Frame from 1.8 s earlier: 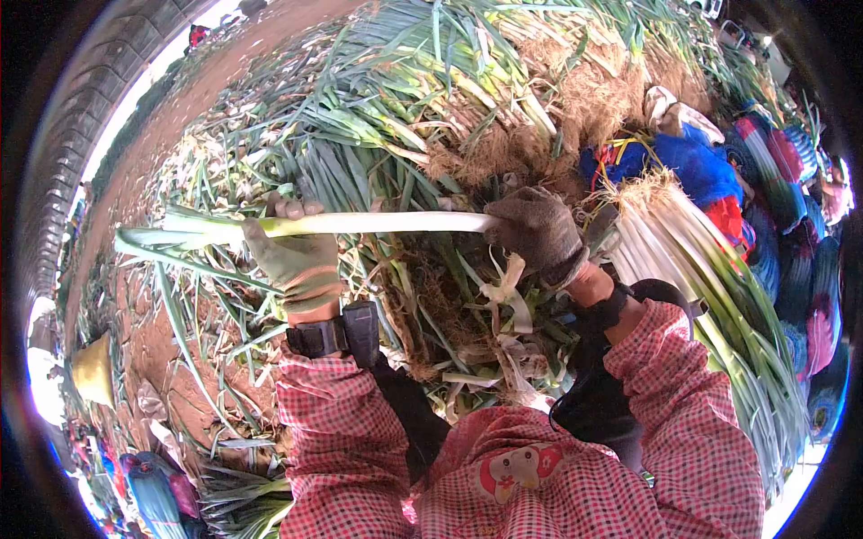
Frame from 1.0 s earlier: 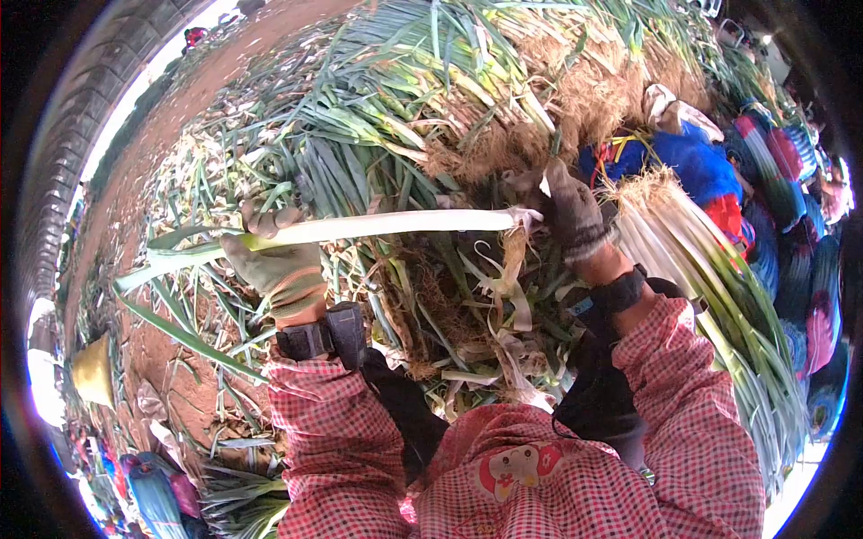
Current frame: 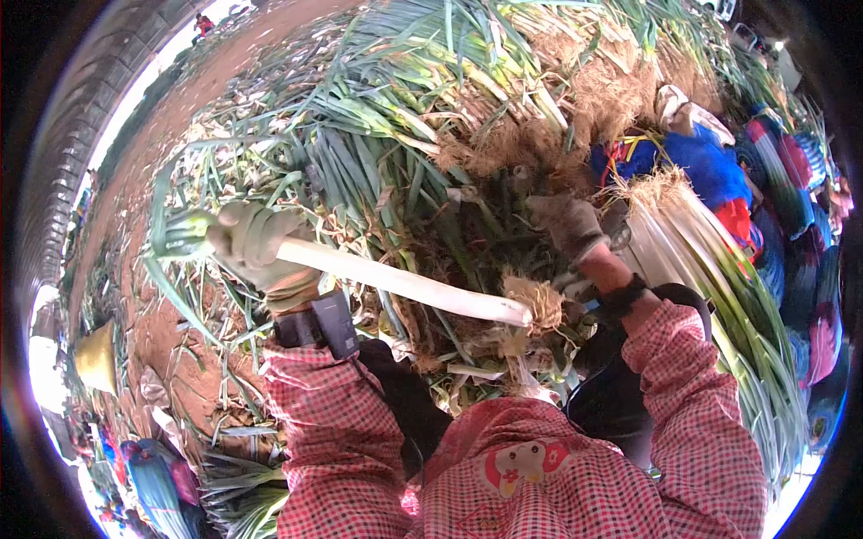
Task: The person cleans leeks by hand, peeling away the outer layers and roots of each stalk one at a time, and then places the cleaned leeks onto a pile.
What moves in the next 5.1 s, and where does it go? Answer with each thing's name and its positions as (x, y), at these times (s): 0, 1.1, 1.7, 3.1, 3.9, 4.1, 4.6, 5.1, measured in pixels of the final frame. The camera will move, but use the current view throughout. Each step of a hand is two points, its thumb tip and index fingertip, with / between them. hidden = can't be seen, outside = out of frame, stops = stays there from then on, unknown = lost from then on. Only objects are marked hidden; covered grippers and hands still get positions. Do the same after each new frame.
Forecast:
thick leek with white stalk: (344, 265) (348, 230) (327, 236) (473, 189) (595, 161) (784, 137) hidden (719, 292)
left hand: (221, 228)/(229, 221) (230, 209)/(261, 188) (214, 226)/(238, 234) (415, 170)/(431, 164) (513, 280)/(513, 231) (479, 247)/(452, 189) (518, 240)/(512, 212) (634, 188)/(642, 175)
right hand: (537, 217)/(528, 209) (498, 258)/(499, 248) (562, 181)/(555, 161) (475, 174)/(461, 152) (551, 185)/(546, 177) (743, 111)/(737, 97) unknown

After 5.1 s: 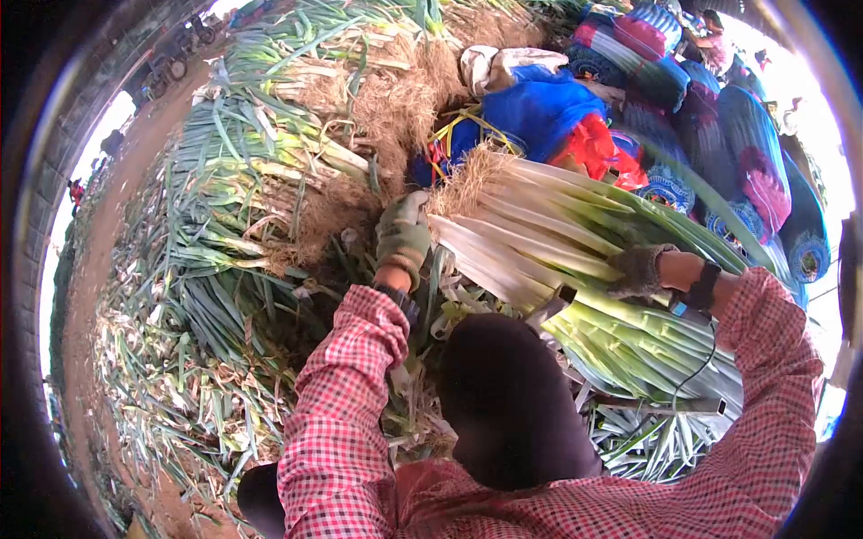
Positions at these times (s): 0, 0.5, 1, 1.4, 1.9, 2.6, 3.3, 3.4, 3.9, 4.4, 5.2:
thick leek with white stalk: (583, 259) (580, 257) (564, 263) (556, 254) hidden hidden hidden hidden hidden hidden hidden
slender leek with curved stalk: hidden hidden hidden hidden hidden hidden (335, 358) (314, 363) (259, 420) (206, 438) (196, 433)
left hand: (419, 212)/(421, 192) (463, 214)/(466, 208) (462, 223)/(465, 216) (457, 211)/(459, 197) (141, 409)/(143, 391) (175, 424)/(177, 410) (187, 417)/(190, 403) (186, 413)/(190, 398) (224, 400)/(232, 383) (142, 426)/(151, 399) (146, 433)/(156, 396)
right hand: (608, 299)/(619, 275) (615, 286)/(601, 262) (597, 293)/(583, 277) (591, 295)/(574, 280) (387, 258)/(397, 243) (312, 399)/(313, 389) (346, 366)/(353, 349) (321, 384)/(326, 370) (279, 451)/(267, 424) (283, 412)/(288, 401) (229, 428)/(198, 415)

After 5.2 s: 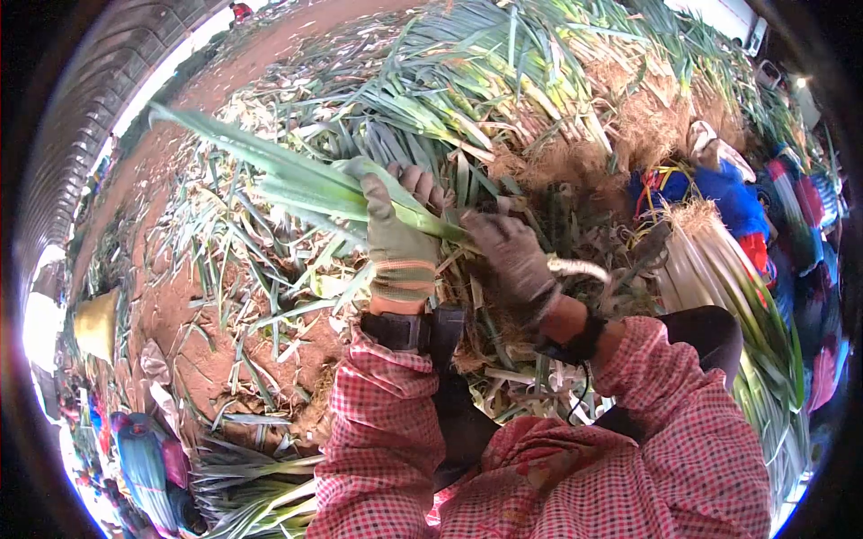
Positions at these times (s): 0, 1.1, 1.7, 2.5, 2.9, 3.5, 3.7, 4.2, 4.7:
slender leek with curved stalk: (438, 228) (443, 211) (483, 171) (538, 129) (518, 146) (521, 142) (530, 130) (491, 192) (479, 200)
left hand: (359, 180)/(396, 161) (370, 165)/(416, 143) (502, 191)/(507, 156) (554, 190)/(553, 202) (529, 179)/(525, 167) (533, 186)/(532, 185) (594, 256)/(588, 248) (418, 168)/(436, 146) (438, 181)/(441, 174)
right hand: (484, 250)/(473, 211) (517, 291)/(515, 268) (536, 253)/(539, 229) (574, 230)/(565, 207) (569, 234)/(564, 209) (580, 218)/(566, 220) (590, 211)/(574, 204) (550, 240)/(548, 200) (536, 219)/(532, 205)

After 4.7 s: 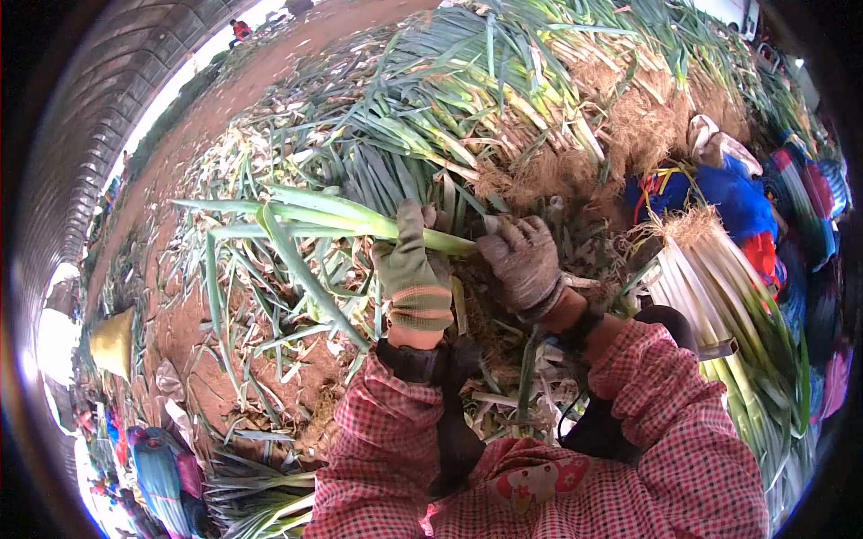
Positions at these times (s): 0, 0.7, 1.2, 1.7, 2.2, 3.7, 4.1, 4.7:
slender leek with curved stalk: (431, 240) (426, 250) (435, 258) (432, 271) (400, 263) (368, 262) (345, 284) (364, 268)
left hand: (393, 223)/(400, 212) (396, 221)/(387, 222) (361, 213)/(396, 202) (347, 216)/(409, 201) (299, 216)/(336, 201) (258, 251)/(280, 246) (220, 281)/(238, 259) (251, 244)/(298, 211)
right hand: (489, 258)/(483, 244) (473, 273)/(470, 245) (488, 253)/(488, 249) (469, 286)/(465, 273) (524, 213)/(516, 225) (533, 216)/(538, 175) (605, 214)/(615, 210) (500, 295)/(493, 268)

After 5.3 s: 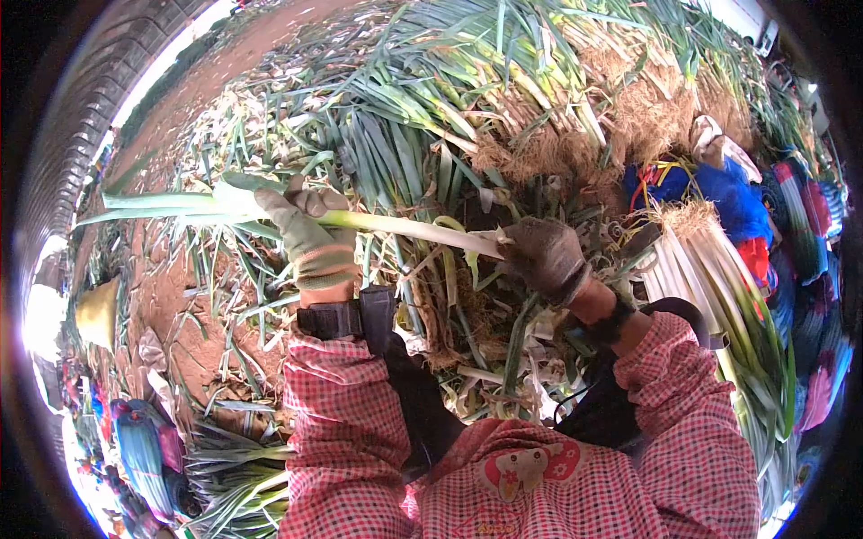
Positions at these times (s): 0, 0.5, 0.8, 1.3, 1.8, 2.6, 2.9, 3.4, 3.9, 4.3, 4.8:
slender leek with curved stalk: (364, 221) (383, 231) (403, 232) (395, 230) (352, 234) (310, 256) (333, 244) (332, 244) (338, 185) (436, 162) (465, 205)
left hand: (256, 191)/(299, 183) (252, 201)/(309, 175) (271, 195)/(340, 166) (262, 196)/(333, 169) (226, 215)/(264, 190) (180, 284)/(206, 259) (204, 276)/(235, 254) (221, 268)/(243, 250) (278, 208)/(286, 195) (339, 180)/(339, 153) (349, 167)/(409, 175)
right hand: (507, 255)/(503, 235) (480, 261)/(470, 224) (464, 276)/(465, 262) (466, 272)/(473, 261) (514, 233)/(504, 220) (587, 251)/(585, 239) (538, 255)/(531, 213) (716, 162)/(677, 139) (540, 310)/(517, 299) (557, 176)/(572, 133) (506, 192)/(510, 167)

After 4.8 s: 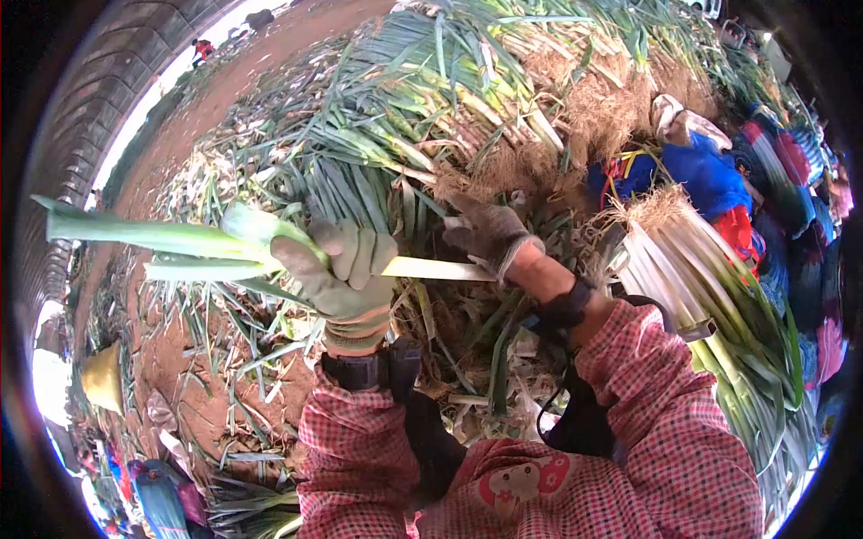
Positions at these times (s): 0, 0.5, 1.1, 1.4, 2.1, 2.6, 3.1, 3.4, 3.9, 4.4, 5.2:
slender leek with curved stalk: (384, 265) (362, 266) (341, 260) (356, 264) (338, 260) (331, 275) (309, 290) (295, 288) (347, 260) (382, 245) hidden
left hand: (277, 251)/(326, 251) (243, 258)/(293, 260) (212, 266)/(250, 269) (224, 261)/(268, 269) (216, 263)/(248, 269) (205, 275)/(236, 278) (185, 302)/(211, 310) (185, 323)/(216, 324) (243, 258)/(276, 243) (290, 224)/(319, 215) (408, 250)/(416, 245)
right hand: (449, 229)/(451, 203) (476, 187)/(452, 220) (514, 187)/(509, 184) (479, 263)/(469, 242) (543, 191)/(545, 173) (586, 161)/(570, 156) (551, 234)/(550, 222) (557, 234)/(558, 224) (452, 212)/(414, 207) (506, 223)/(459, 221) unknown

